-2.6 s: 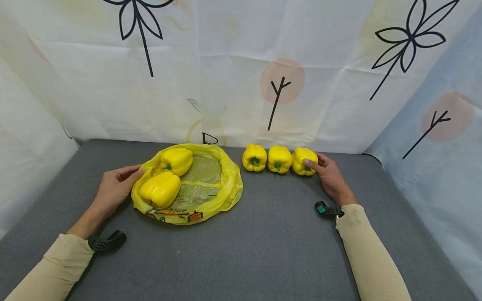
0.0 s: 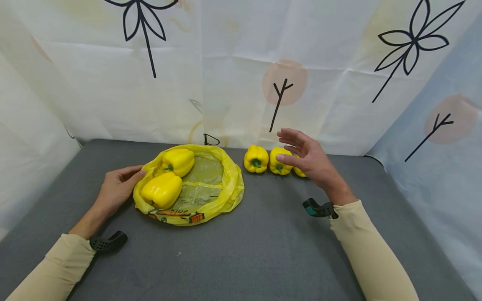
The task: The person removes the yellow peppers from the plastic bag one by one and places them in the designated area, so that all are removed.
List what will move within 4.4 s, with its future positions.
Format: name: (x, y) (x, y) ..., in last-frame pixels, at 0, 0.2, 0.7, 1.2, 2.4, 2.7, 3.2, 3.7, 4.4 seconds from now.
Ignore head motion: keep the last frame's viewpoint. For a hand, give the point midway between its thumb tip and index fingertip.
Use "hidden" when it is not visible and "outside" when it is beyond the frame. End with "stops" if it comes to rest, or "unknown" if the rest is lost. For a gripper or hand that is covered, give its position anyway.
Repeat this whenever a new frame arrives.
right hand: (279, 143) (268, 143) (240, 149) (212, 156) (172, 183) (166, 187) (162, 187) (167, 188) (168, 187)

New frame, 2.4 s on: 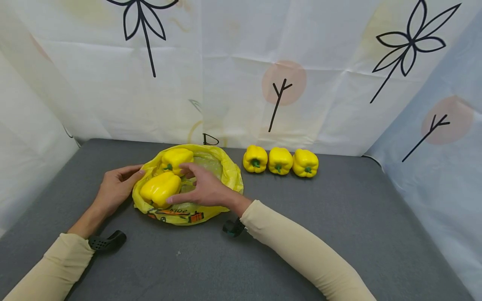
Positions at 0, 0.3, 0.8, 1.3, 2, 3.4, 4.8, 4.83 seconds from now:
yellow bell pepper: (161, 190) (161, 189) (161, 188) (167, 191) (169, 189) (218, 178) (289, 163) (292, 162)
right hand: (171, 182) (165, 186) (161, 186) (167, 188) (167, 186) (219, 176) (291, 159) (293, 159)

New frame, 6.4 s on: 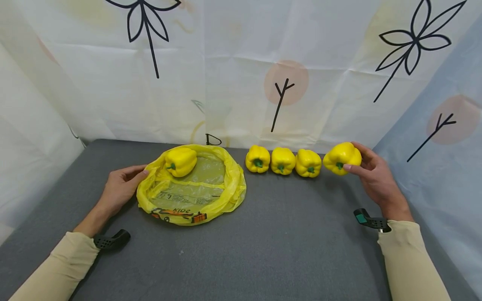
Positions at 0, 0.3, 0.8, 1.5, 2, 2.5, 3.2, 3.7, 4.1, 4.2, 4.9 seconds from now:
yellow bell pepper: (343, 158) (345, 158) (346, 162) (339, 167) (334, 165) stops
right hand: (347, 153) (350, 154) (352, 159) (346, 163) (341, 160) stops

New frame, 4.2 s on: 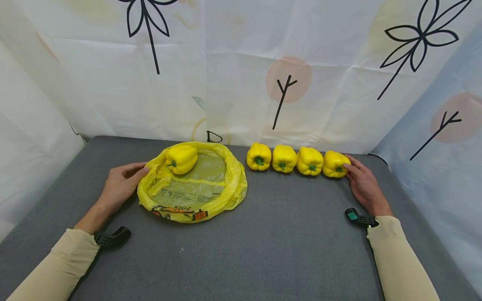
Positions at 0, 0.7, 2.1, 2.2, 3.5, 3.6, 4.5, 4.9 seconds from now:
right hand: (345, 158) (345, 157) (355, 146) (355, 145) (313, 145) (309, 144) (274, 141) (259, 142)

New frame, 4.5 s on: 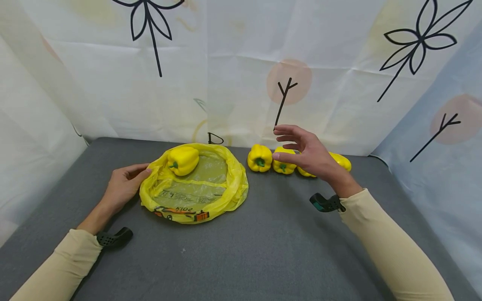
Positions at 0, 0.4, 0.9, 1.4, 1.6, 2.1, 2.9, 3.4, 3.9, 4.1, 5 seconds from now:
right hand: (274, 142) (261, 144) (244, 145) (228, 143) (223, 142) (210, 142) (191, 141) (182, 149) (182, 151) (182, 153) (180, 158)

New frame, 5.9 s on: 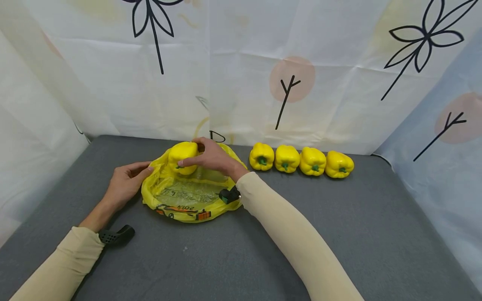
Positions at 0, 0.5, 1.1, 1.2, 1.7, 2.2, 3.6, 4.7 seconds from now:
yellow bell pepper: (184, 157) (193, 153) (219, 152) (224, 152) (240, 154) (260, 157) (298, 160) (335, 154)
right hand: (184, 151) (194, 146) (221, 146) (225, 146) (243, 148) (263, 151) (301, 155) (340, 149)

